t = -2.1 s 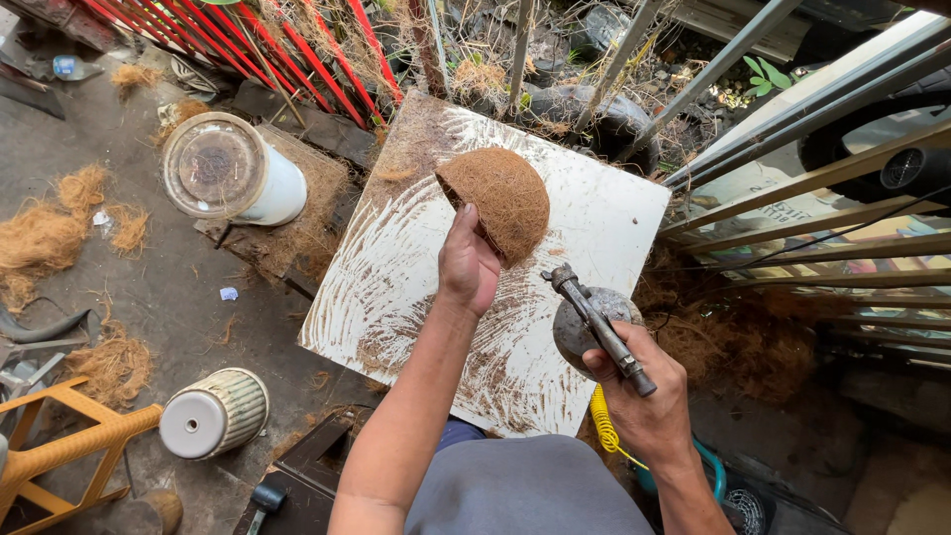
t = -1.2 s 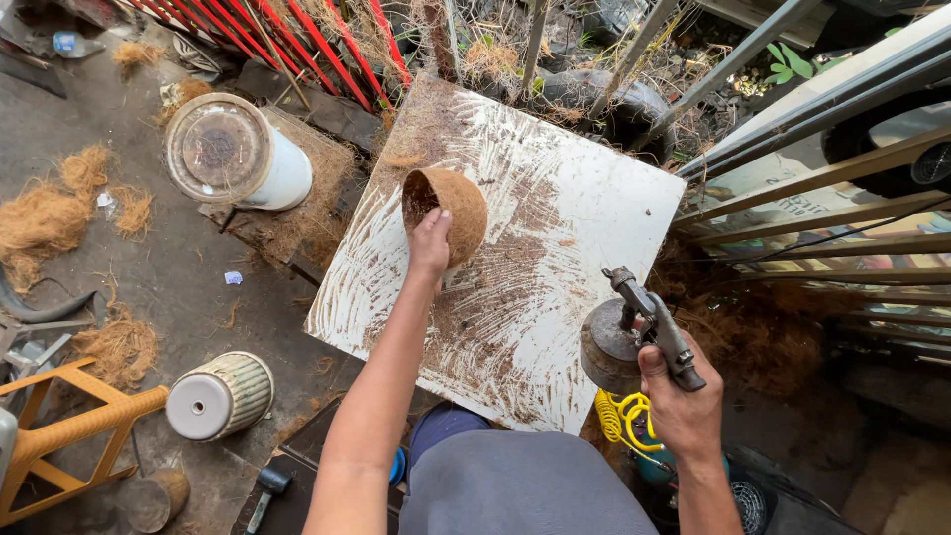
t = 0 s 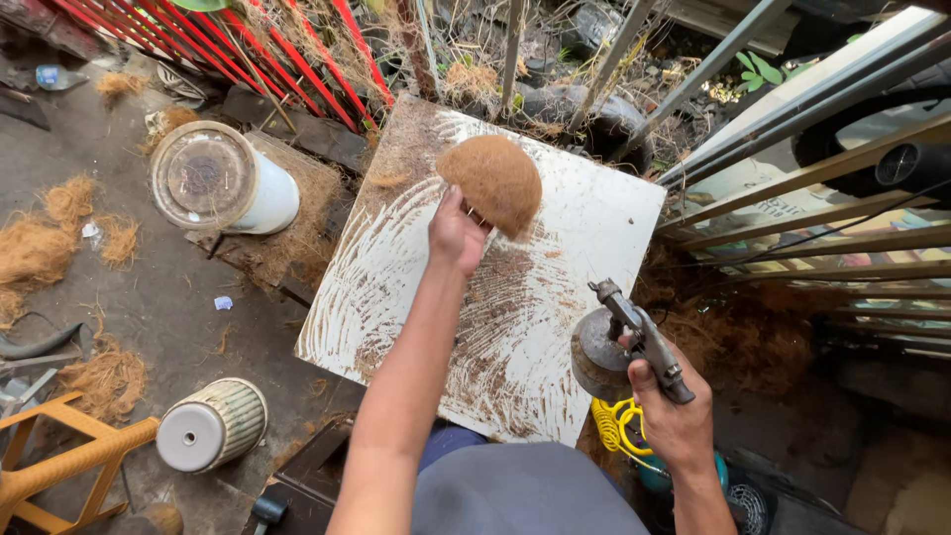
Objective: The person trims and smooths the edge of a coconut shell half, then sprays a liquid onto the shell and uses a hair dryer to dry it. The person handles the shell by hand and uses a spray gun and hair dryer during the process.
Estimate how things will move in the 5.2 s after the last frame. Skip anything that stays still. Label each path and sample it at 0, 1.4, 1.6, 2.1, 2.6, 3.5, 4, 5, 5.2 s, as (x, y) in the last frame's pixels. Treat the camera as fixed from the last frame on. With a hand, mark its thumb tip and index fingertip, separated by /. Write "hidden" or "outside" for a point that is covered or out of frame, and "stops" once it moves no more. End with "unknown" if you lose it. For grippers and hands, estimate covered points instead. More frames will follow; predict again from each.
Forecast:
brown coconut fiber shell half: (492, 181) (502, 112) (494, 122) stops
metal spray gun with canister: (621, 345) (639, 319) (636, 327) (711, 399) (712, 425) (714, 455) (712, 454) (705, 458) (704, 461)
left hand: (456, 187)/(466, 171) (473, 138)/(473, 139) (550, 210)/(560, 194) (646, 387)/(659, 358) (642, 412)/(649, 402) (661, 437)/(687, 422) (660, 429)/(684, 423) (658, 451)/(682, 425) (661, 451)/(685, 426)
right hand: (636, 366)/(628, 339) (663, 348)/(649, 327) (689, 385)/(663, 339) (812, 468)/(736, 425) (810, 509)/(730, 454) (825, 534)/(725, 476) (824, 527)/(707, 465) (829, 529)/(719, 470) (836, 521)/(721, 436)

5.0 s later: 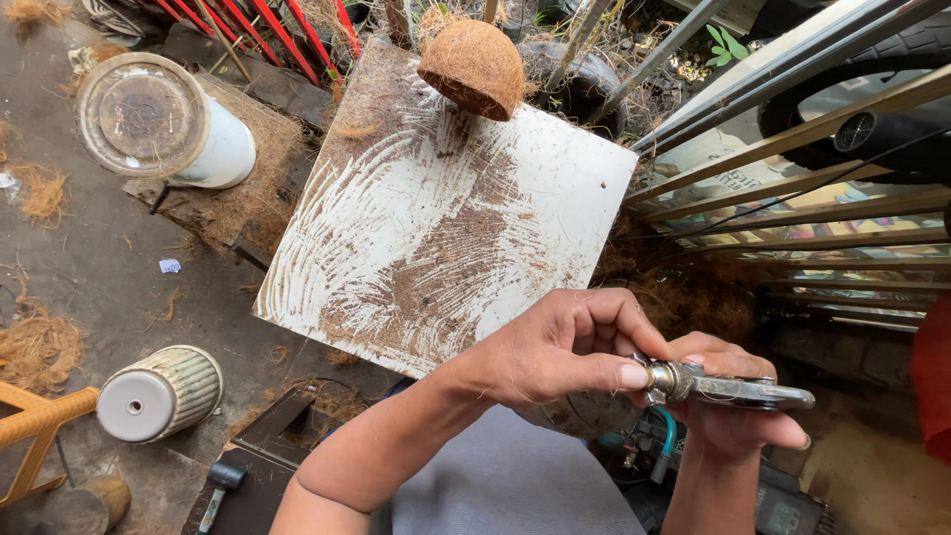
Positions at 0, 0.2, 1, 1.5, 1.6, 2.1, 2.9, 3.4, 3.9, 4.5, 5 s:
metal spray gun with canister: (684, 388) (682, 390) (667, 389) (629, 351) (617, 327) (596, 227) (588, 188) (566, 164) (534, 139) (510, 143) (552, 169)
left hand: (642, 380)/(664, 356) (643, 381)/(666, 358) (626, 376)/(663, 355) (599, 308)/(615, 287) (564, 242)/(567, 222) (462, 114)/(455, 73) (458, 118)/(454, 78) (459, 115)/(455, 73) (435, 89)/(431, 83) (416, 79)/(428, 85) (442, 93)/(442, 100)
right hand: (797, 444)/(690, 404) (800, 439)/(698, 368) (795, 441)/(696, 374) (747, 411)/(654, 345) (705, 376)/(657, 325) (600, 237)/(598, 231) (589, 187)/(596, 193) (566, 160)/(570, 170) (522, 121)/(533, 126) (501, 125)/(520, 135) (554, 152)/(565, 165)

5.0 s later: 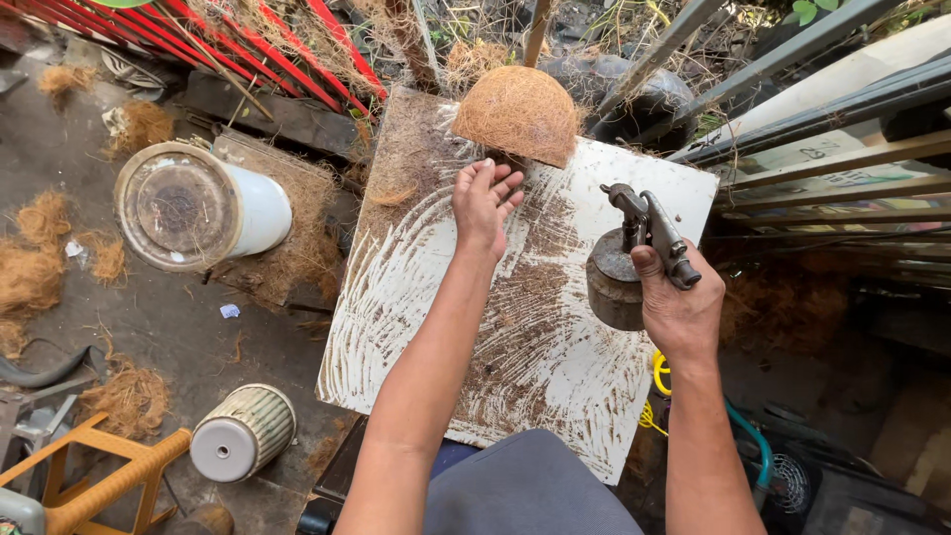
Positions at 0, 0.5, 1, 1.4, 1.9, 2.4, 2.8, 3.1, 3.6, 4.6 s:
brown coconut fiber shell half: (516, 114) (523, 113) (550, 117) (553, 125) (552, 124) (539, 125) (513, 129) (507, 128) (508, 127) (516, 107)
metal spray gun with canister: (633, 256) (653, 259) (660, 251) (633, 244) (632, 243) (644, 244) (657, 238) (653, 250) (658, 246) (659, 244)
left hand: (488, 160)/(487, 164) (494, 148)/(489, 149) (556, 155)/(551, 158) (573, 170)/(567, 173) (571, 168)/(565, 170) (522, 164)/(518, 164) (476, 169)/(475, 167) (476, 165)/(463, 159) (473, 165)/(460, 157) (530, 152)/(518, 153)
right hand: (636, 241)/(647, 245) (660, 245)/(663, 248) (662, 241)/(672, 232) (627, 240)/(639, 234) (628, 233)/(638, 237) (636, 246)/(645, 239) (658, 239)/(667, 229) (642, 258)/(645, 240) (646, 251)/(656, 240) (654, 250)/(654, 229)

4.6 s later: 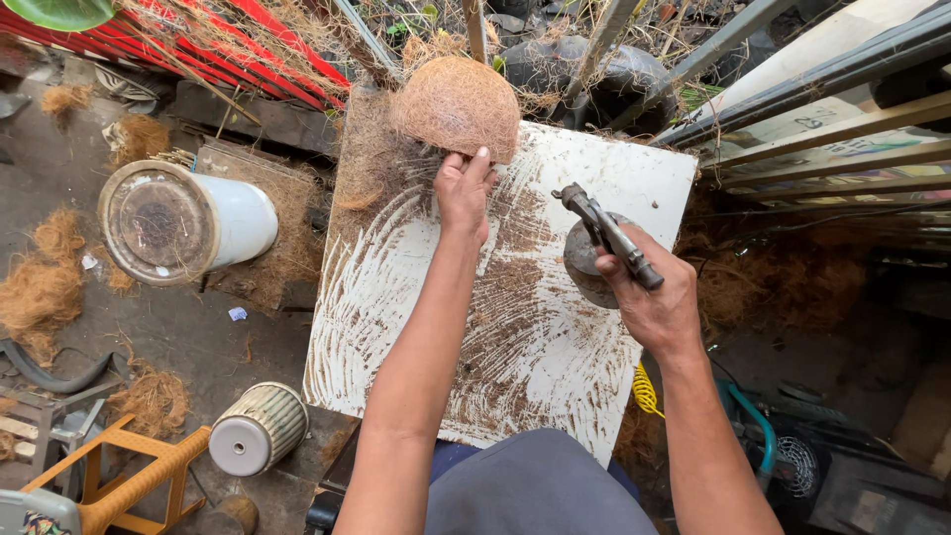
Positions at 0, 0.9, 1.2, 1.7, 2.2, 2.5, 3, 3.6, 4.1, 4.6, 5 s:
brown coconut fiber shell half: (456, 108) (458, 133) (458, 135) (458, 136) (491, 142) (488, 145) (485, 156) (456, 136) (462, 121) stops
metal spray gun with canister: (602, 247) (592, 263) (594, 259) (587, 264) (606, 250) (599, 253) (618, 250) (663, 249) (663, 263) (605, 253) (642, 247)
left hand: (485, 150)/(474, 152) (444, 154)/(444, 150) (447, 154)/(447, 154) (463, 169)/(466, 162) (465, 186)/(475, 178) (448, 183)/(460, 177) (442, 188)/(450, 173) (430, 136)/(430, 130) (443, 126)/(437, 126) (438, 142)/(436, 137) (437, 132)/(433, 131)
right hand: (594, 254)/(599, 230) (569, 281)/(589, 260) (578, 277)/(596, 258) (558, 285)/(573, 251) (593, 262)/(609, 241) (581, 262)/(598, 238) (617, 251)/(630, 231) (694, 241)/(674, 268) (684, 265)/(670, 258) (597, 260)/(611, 235) (646, 242)/(651, 228)

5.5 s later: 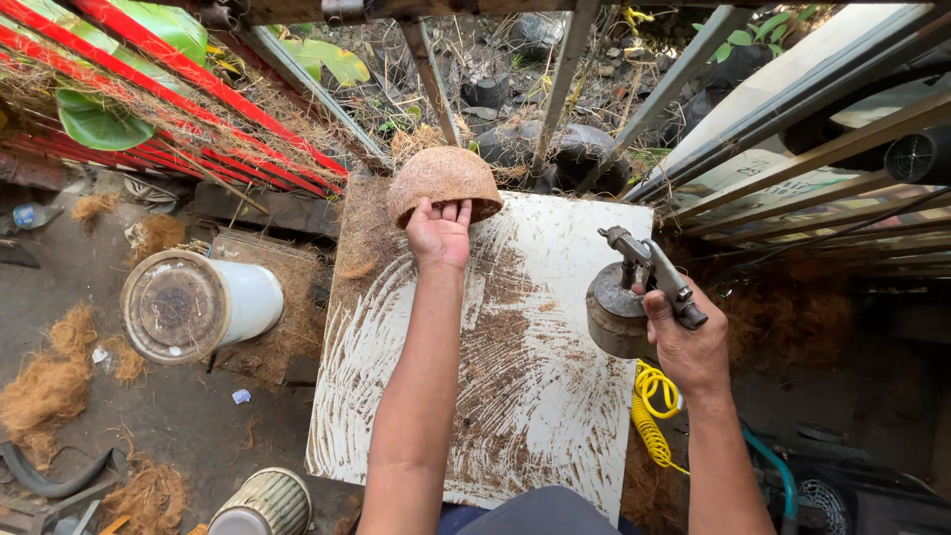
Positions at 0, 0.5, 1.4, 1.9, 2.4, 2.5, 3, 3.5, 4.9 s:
brown coconut fiber shell half: (443, 186) (447, 187) (448, 196) (448, 196) (437, 189) (432, 192) (463, 266) (530, 307) (518, 357)
metal spray gun with canister: (636, 294) (710, 282) outside (808, 37) (740, 83) stops
left hand: (426, 199)/(429, 198) (444, 223)/(441, 213) outside (529, 204)/(522, 191) (449, 192)/(432, 204) (444, 201)/(426, 211) (408, 305)/(424, 282) (452, 348)/(469, 322) (444, 408)/(467, 366)
right hand: (649, 286)/(645, 277) (765, 294)/(735, 258) outside (895, 6)/outside (860, 94)/(893, 44) (889, 144)/(945, 87) (602, 318)/(593, 305) (602, 372)/(610, 354) (665, 344)/(610, 324)

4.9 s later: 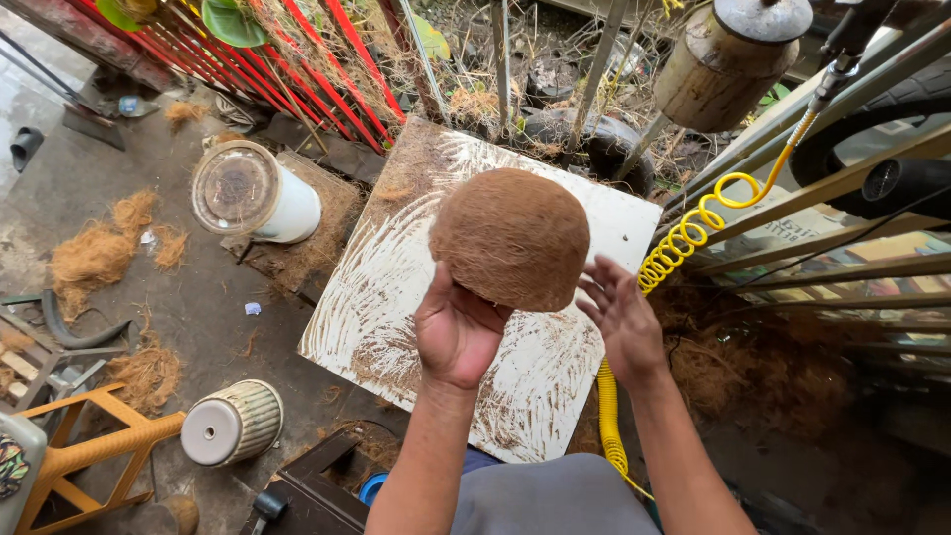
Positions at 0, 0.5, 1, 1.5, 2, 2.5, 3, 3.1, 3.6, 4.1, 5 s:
brown coconut fiber shell half: (510, 239) (516, 283) (495, 298) (486, 299) (508, 284) (556, 301) (583, 337) (588, 344) (680, 308) (648, 319) (594, 291)
black hair dryer: (909, 183) (909, 183) (909, 183) (909, 183) (909, 183) (909, 183) outside outside outside outside (896, 281)
left hand: (440, 262)/(468, 237) (449, 287)/(489, 263) (434, 310)/(455, 285) (411, 299)/(434, 291) (457, 292)/(491, 273) (536, 338)/(532, 287) (533, 316)/(557, 299) (545, 315)/(569, 301) (630, 315)/(643, 295) (620, 340)/(616, 282) (578, 313)/(578, 276)
right hand: (634, 270)/(595, 260) (610, 273)/(564, 254) (600, 309)/(562, 279) (575, 328)/(579, 290) (651, 327)/(627, 301) outside outside outside outside outside (867, 298)/(861, 298)

